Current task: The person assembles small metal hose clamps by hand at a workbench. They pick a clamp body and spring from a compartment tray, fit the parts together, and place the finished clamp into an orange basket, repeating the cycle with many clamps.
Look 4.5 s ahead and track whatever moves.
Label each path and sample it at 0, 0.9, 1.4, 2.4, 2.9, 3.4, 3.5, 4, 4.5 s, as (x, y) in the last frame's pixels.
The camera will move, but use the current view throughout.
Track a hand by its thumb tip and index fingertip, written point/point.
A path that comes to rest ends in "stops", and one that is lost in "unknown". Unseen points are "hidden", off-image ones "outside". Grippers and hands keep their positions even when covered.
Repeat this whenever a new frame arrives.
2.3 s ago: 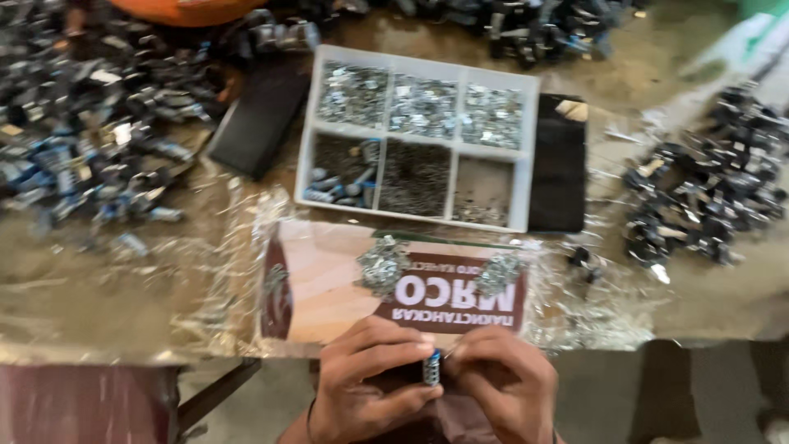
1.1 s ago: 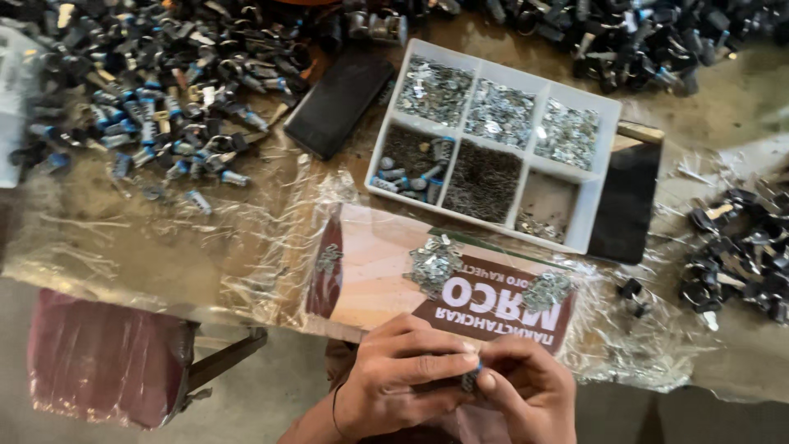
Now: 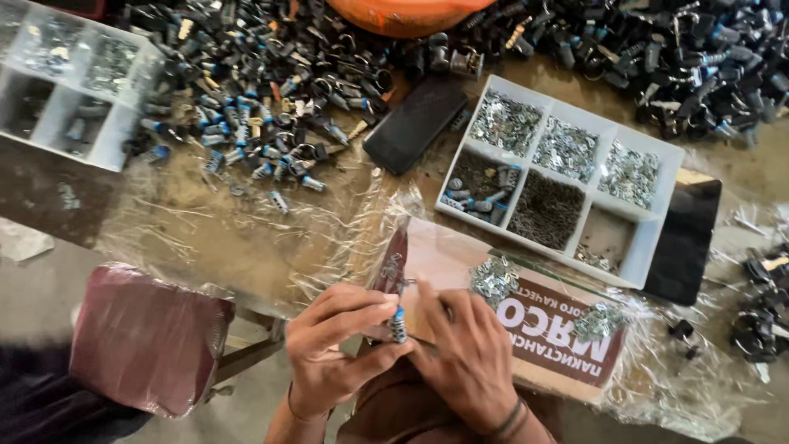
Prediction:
grey lock cylinder with blue ring: (398, 324) (384, 344) (490, 388) (515, 404) (526, 428) (512, 405) (517, 406) (525, 420) (525, 419)
left hand: (404, 345)/(387, 308) (395, 355)/(381, 320) (481, 415)/(486, 362) (504, 423)/(516, 380) outside/(528, 410) (507, 424)/(516, 383) (512, 425)/(521, 385) outside/(527, 395) (517, 438)/(526, 395)
right hand: (403, 344)/(420, 282) (438, 361)/(441, 333) (487, 423)/(489, 412) (509, 415)/(528, 408) (515, 430)/(519, 413) (495, 395)/(553, 352) (492, 395)/(544, 350) (538, 426)/(555, 419) (534, 440)/outside

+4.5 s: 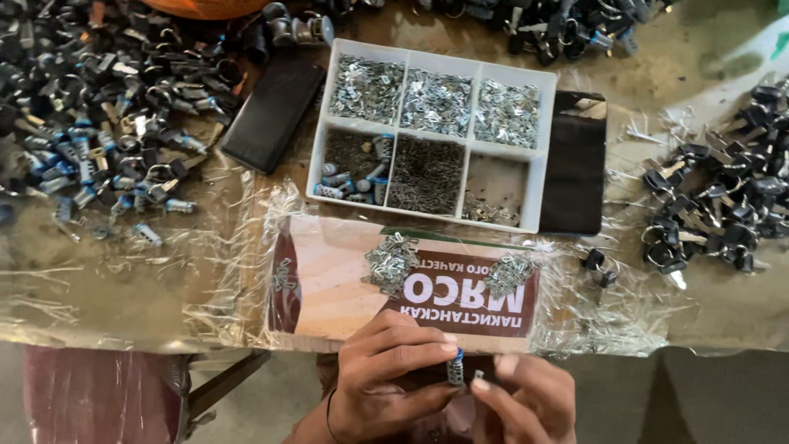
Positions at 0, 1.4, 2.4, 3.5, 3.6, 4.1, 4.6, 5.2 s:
grey lock cylinder with blue ring: (455, 366) (245, 360) (394, 344) (265, 334) (280, 333) (390, 341) (409, 343) (418, 350)
left hand: (454, 385)/(449, 346) (268, 372)/(223, 344) (401, 362)/(382, 326) (286, 348)/(244, 320) (301, 346)/(260, 319) (395, 362)/(375, 320) (413, 366)/(394, 325) (426, 374)/(403, 329)
right hand: (479, 381)/(490, 385) (323, 327)/(321, 281) (418, 352)/(425, 343) (329, 320)/(332, 272) (349, 334)/(349, 297) (439, 357)/(439, 353) (460, 350)/(459, 342) (466, 354)/(464, 333)

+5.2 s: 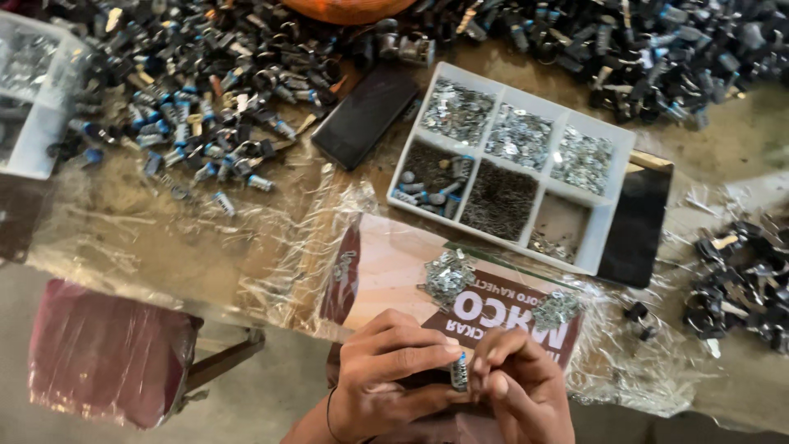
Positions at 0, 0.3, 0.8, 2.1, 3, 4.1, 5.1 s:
grey lock cylinder with blue ring: (459, 371) (487, 382) (503, 366) (482, 363) (465, 370) hidden hidden
black-headed keys on a ring: (640, 319) (640, 319) (631, 326) (534, 386) (496, 379) hidden hidden
left hand: (459, 396)/(451, 348) (475, 404)/(492, 369) (491, 369)/(505, 353) (474, 365)/(481, 354) (465, 371)/(464, 364) (381, 313)/(368, 279) (463, 319)/(462, 294)
right hand: (493, 384)/(493, 364) (487, 393)/(500, 378) (616, 328)/(637, 321) (509, 384)/(517, 362) (469, 384)/(484, 362) (616, 210)/(652, 173) (726, 312)/(730, 306)

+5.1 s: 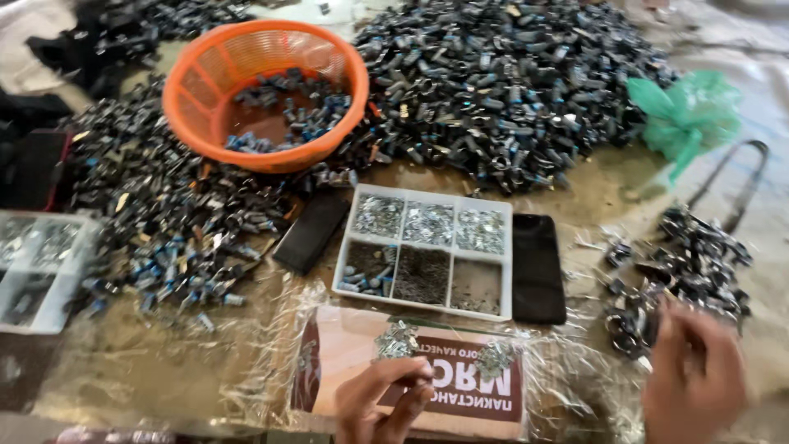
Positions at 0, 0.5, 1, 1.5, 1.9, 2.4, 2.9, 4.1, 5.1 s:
black-headed keys on a ring: (655, 321) (506, 404) (576, 358) (574, 365) stops
grey lock cylinder with blue ring: hidden hidden hidden (495, 418) (474, 399) (433, 329) (410, 299) (419, 308) (422, 310)
left hand: (429, 382)/(423, 360) (451, 404)/(458, 404) (373, 281)/(371, 275) (480, 443)/(496, 430) (471, 411)/(473, 378) (433, 345)/(429, 306) (417, 313)/(404, 279) (425, 324)/(416, 287) (435, 326)/(419, 292)
right hand: (648, 330)/(650, 324) (517, 399)/(519, 387) (557, 342)/(566, 330) (499, 426)/(494, 402) (481, 415)/(479, 383) (477, 333)/(476, 306) (442, 295)/(443, 283) (447, 310)/(443, 312) (450, 307)/(449, 316)

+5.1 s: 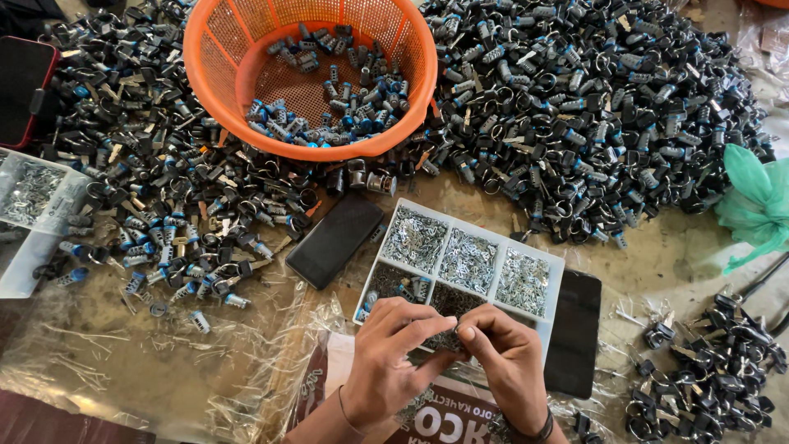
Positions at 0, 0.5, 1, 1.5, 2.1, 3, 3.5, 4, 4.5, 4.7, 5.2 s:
grey lock cylinder with blue ring: (446, 338) (441, 328) (434, 318) (440, 336) (443, 340) (438, 336) (436, 326) (439, 314) (439, 325) stops
left hand: (454, 354)/(449, 320) (449, 342)/(444, 308) (439, 332)/(434, 298) (448, 352)/(444, 317) (449, 356)/(446, 322) (439, 350)/(442, 318) (438, 342)/(439, 308) (439, 329)/(440, 296) (447, 337)/(444, 304) stops
right hand: (466, 328)/(462, 335) (458, 320)/(462, 311) (460, 310)/(464, 298) (461, 327)/(464, 317) (459, 331)/(466, 324) (462, 343)/(468, 331) (453, 319)/(467, 300) (455, 311)/(458, 312) (458, 319)/(459, 311) (458, 325)/(461, 318) (459, 305)/(464, 295)

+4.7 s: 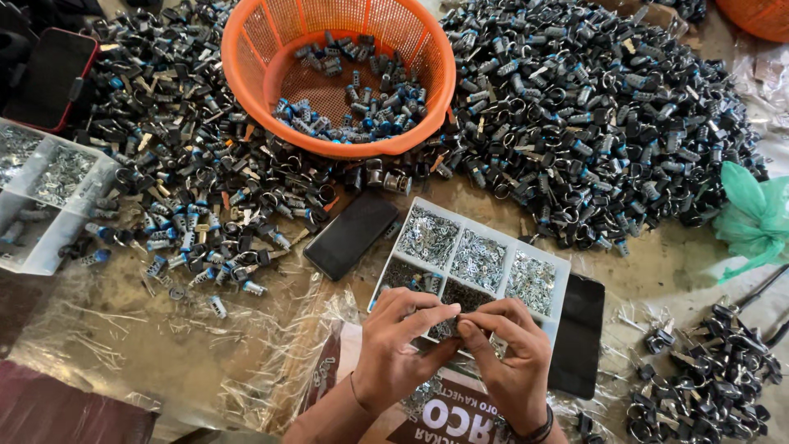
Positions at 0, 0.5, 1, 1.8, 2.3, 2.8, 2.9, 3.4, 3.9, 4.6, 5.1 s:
right hand: (464, 326)/(466, 319) (464, 307)/(470, 298) (464, 321)/(465, 303) (474, 327)/(472, 328) (465, 335)/(470, 328) (475, 331)/(472, 331) (476, 330)/(472, 330) (465, 337)/(472, 331) (463, 336)/(463, 329) (457, 333)/(460, 330) (461, 319)/(458, 323)

